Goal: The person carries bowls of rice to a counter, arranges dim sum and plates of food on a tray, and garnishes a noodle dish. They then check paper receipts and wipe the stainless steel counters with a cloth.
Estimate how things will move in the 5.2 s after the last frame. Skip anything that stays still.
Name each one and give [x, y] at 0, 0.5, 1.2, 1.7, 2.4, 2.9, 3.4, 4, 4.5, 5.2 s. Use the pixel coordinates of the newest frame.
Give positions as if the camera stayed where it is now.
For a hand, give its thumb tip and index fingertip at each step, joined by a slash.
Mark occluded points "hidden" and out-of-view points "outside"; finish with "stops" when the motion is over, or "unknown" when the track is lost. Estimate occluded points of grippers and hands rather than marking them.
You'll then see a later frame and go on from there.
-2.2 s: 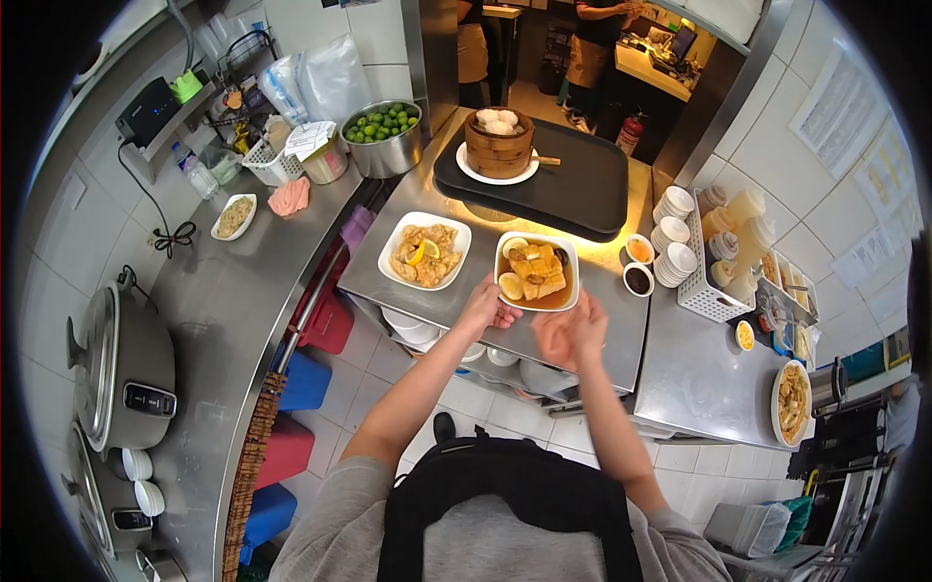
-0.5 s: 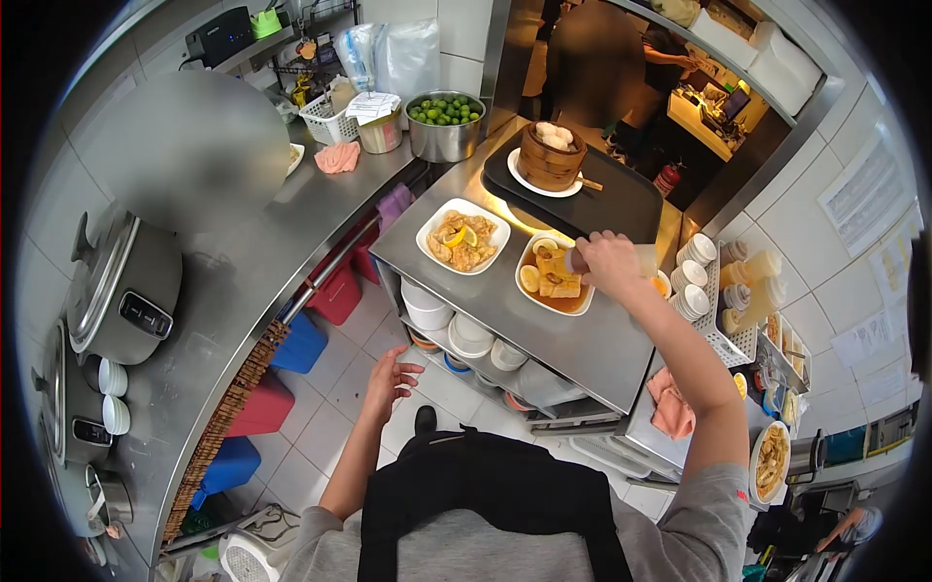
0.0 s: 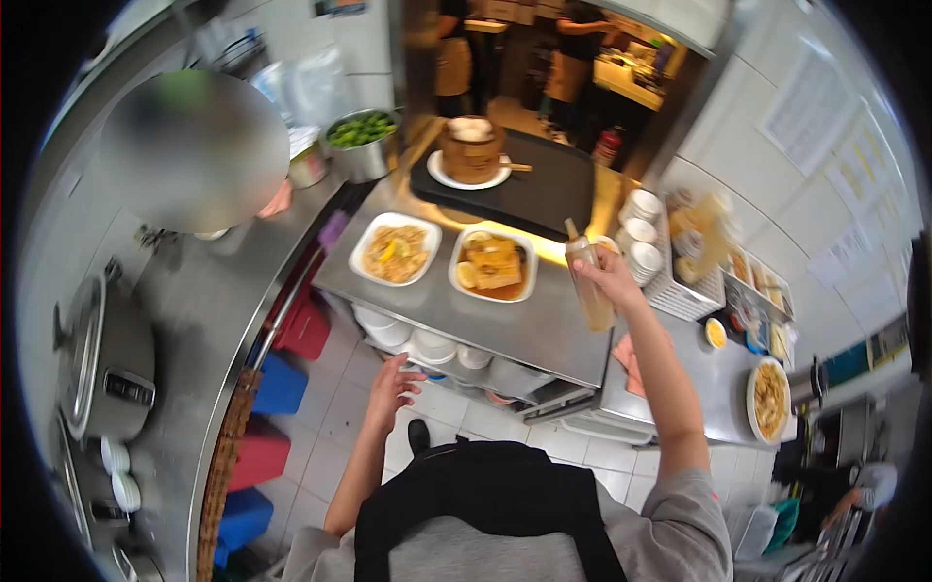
pink wiping cloth: [629, 364] [629, 364] [629, 364] [620, 351] [606, 331] [596, 326] [459, 179] stops
sauce squeeze bottle: [590, 282] [715, 272] hidden hidden hidden hidden hidden hidden hidden hidden
small wooden clothespin marker: hidden hidden hidden hidden [271, 439] [379, 209] stops
paper order receipt: hidden hidden hidden hidden hidden hidden outside outside [218, 215] [222, 236]
left hand: [396, 361]/[408, 356] [449, 383]/[451, 375] [280, 418]/[285, 414] [251, 432]/[243, 428] [266, 440]/[258, 442] [371, 197]/[372, 194] [335, 206]/[318, 180] [234, 257]/[228, 237] [234, 235]/[234, 233] [254, 262]/[244, 246]
right hand: [576, 264]/[581, 254] [716, 283]/[739, 274] [598, 347]/[610, 320] [560, 323]/[570, 298] [623, 338]/[629, 330] [606, 346]/[612, 334] [517, 162]/[514, 128] outside [268, 237]/[249, 229] [264, 257]/[250, 254]

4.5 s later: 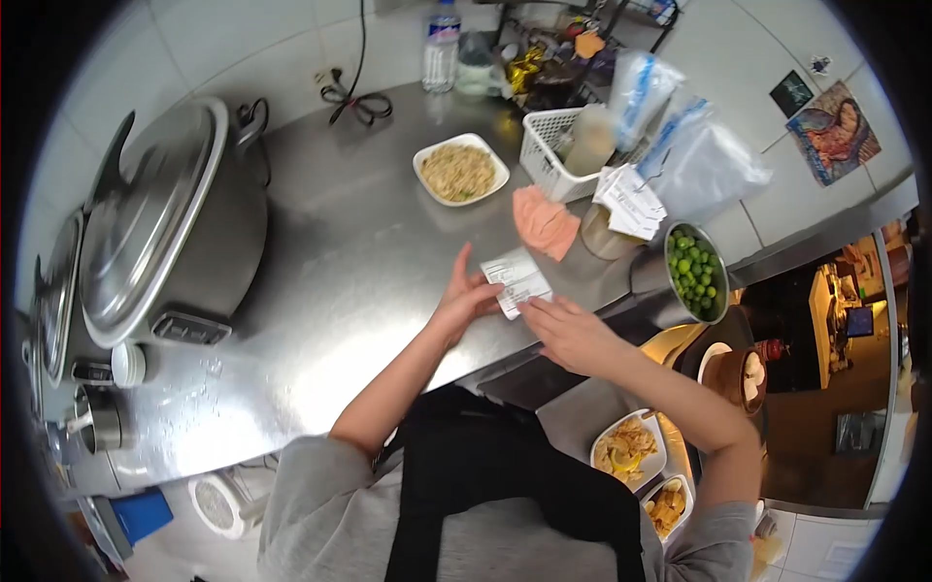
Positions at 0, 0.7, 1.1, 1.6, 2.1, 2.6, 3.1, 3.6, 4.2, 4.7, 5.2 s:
paper order receipt: [517, 281] [482, 277] [482, 275] [485, 283] [489, 283] [711, 203] hidden hidden hidden hidden hidden
left hand: [493, 280]/[486, 251] [484, 313]/[484, 277] [485, 314]/[482, 276] [487, 316]/[483, 276] [486, 316]/[484, 276] [531, 330]/[537, 297] [541, 352]/[552, 333] [539, 351]/[550, 333] [555, 375]/[569, 353] outside [602, 504]/[580, 469]
right hand: [546, 350]/[529, 313] [502, 324]/[487, 301] [496, 318]/[483, 297] [523, 316]/[517, 295] [525, 315]/[520, 302] [710, 210]/[703, 191] unknown

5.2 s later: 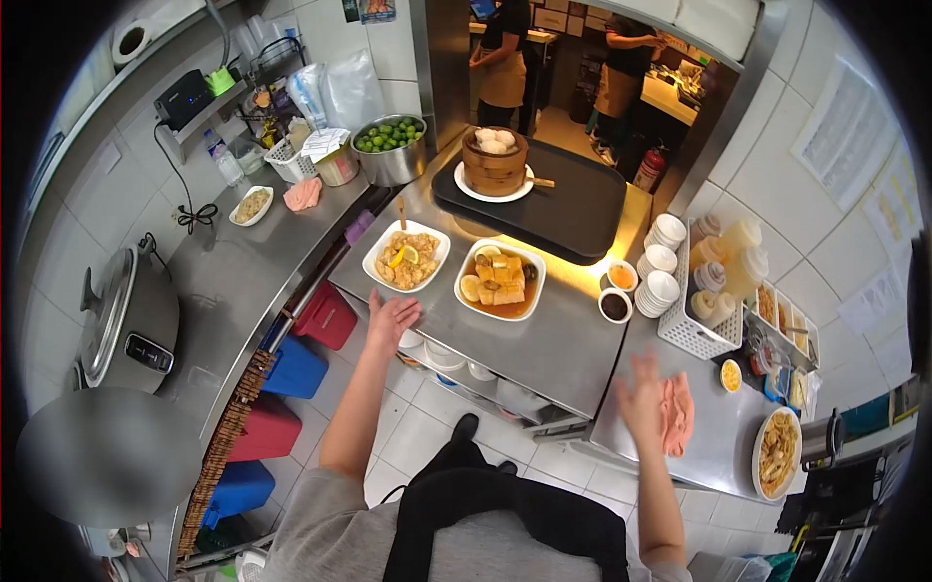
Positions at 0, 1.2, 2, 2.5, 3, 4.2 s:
pink wiping cloth: [673, 413] [689, 409] [732, 533] [761, 450] [708, 466] [675, 506]
round white plate of stir-fried noodles: [776, 453] [776, 453] [776, 456] [705, 476] [657, 421] [665, 398]
left hand: [397, 297]/[378, 292] [435, 284]/[437, 273] [757, 457]/[756, 436] [662, 471]/[669, 447] [601, 440]/[601, 408] [658, 504]/[657, 493]
right hand: [619, 383]/[634, 356] [656, 407]/[671, 381] [747, 538]/[745, 532] [760, 449]/[753, 435] [724, 443]/[712, 430] [690, 499]/[686, 501]

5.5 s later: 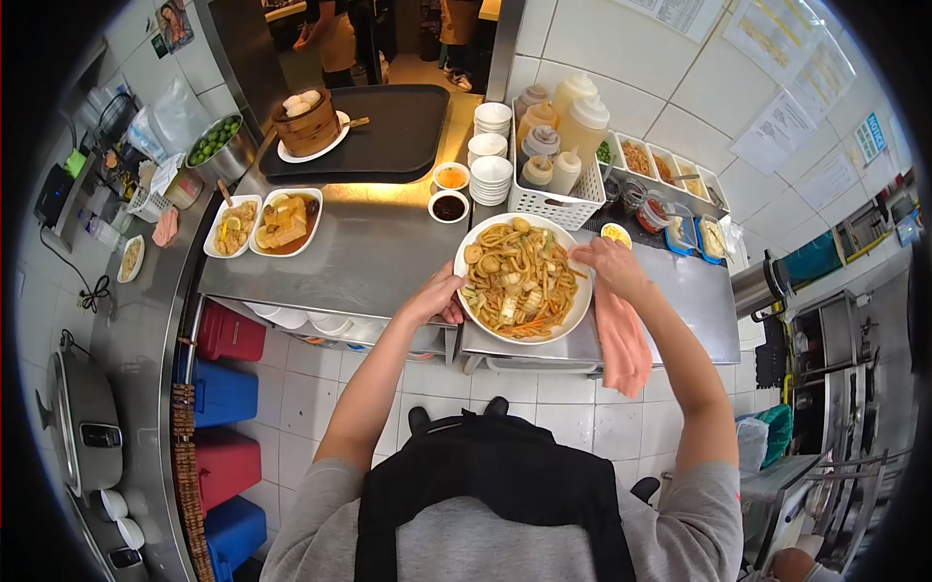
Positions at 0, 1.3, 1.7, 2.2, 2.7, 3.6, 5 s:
pink wiping cloth: [622, 335] [612, 331] [624, 316] [620, 320] [618, 325] [609, 330] [527, 380]
round white plate of stir-fried noodles: [523, 278] [527, 283] [535, 282] [536, 284] [535, 289] [538, 292] [542, 285]
left hand: [462, 281]/[466, 269] [465, 299]/[461, 277] [493, 321]/[481, 299] [494, 319]/[482, 292] [474, 259]/[478, 266] [481, 284]/[487, 267] [537, 392]/[538, 375]
right hand: [595, 263]/[577, 256] [664, 304]/[665, 295] [644, 310]/[647, 292] [604, 309]/[595, 296] [626, 319]/[628, 300] [605, 323]/[599, 313] [542, 377]/[540, 366]

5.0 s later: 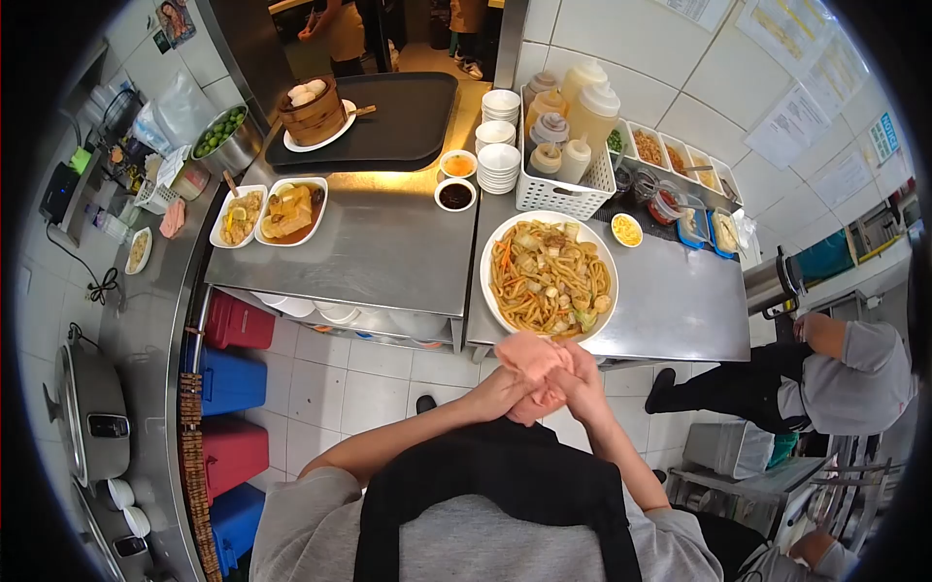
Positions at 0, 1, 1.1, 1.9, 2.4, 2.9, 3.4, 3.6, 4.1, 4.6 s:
pink wiping cloth: [533, 372] [618, 302] [624, 305] [620, 300] [622, 308] [626, 317] stops
round white plate of stir-fried noodles: [549, 276] [517, 278] [514, 277] [520, 286] stops
pinch of chopped green onions: hidden hidden hidden hidden hidden hidden hidden [623, 109] [526, 270] [526, 270]
left hand: [541, 386]/[544, 369] [458, 247]/[463, 237] [460, 245]/[465, 237] [483, 238]/[490, 228] [478, 236]/[486, 226] [452, 263]/[432, 252] [327, 408]/[334, 398] [331, 377]/[345, 366] [387, 305]/[401, 298] [378, 339]/[381, 331]
right hand: [547, 371]/[545, 360] [613, 255]/[618, 252] [631, 288]/[634, 293] [589, 248]/[573, 243] [617, 280]/[611, 277] [639, 142]/[640, 137] [599, 140]/[594, 128] [624, 102]/[622, 101] [548, 245]/[542, 239] [655, 114]/[653, 102]

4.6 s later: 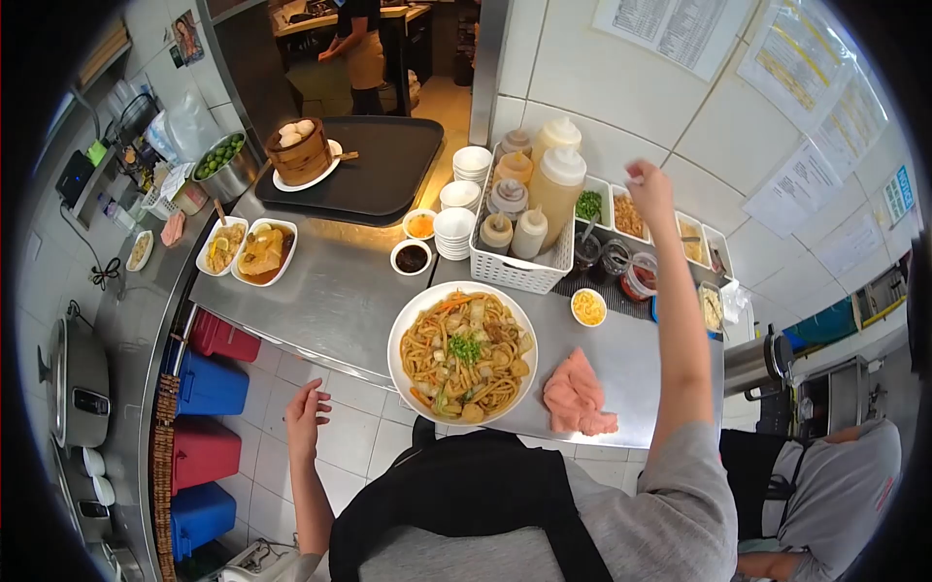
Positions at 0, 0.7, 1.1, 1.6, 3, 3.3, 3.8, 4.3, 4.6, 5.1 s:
pink wiping cloth: [578, 394] [578, 394] [578, 394] [578, 394] [177, 405] [132, 349] [131, 341] stops
round white plate of stir-fried noodles: [462, 352] [462, 352] [462, 352] [454, 358] [324, 384] hidden hidden hidden hidden hidden
left hand: [313, 391]/[321, 382] [322, 400]/[327, 391] [371, 387]/[376, 376] [410, 388]/[395, 371] [161, 408]/[161, 395] [127, 358]/[115, 343] [144, 314]/[125, 304] [152, 306]/[134, 297] stops
right hand: [630, 181]/[630, 167] [638, 201]/[635, 194] [505, 309]/[495, 299] [498, 375]/[478, 340] [228, 405]/[214, 396] [178, 197]/[172, 186] outside unknown

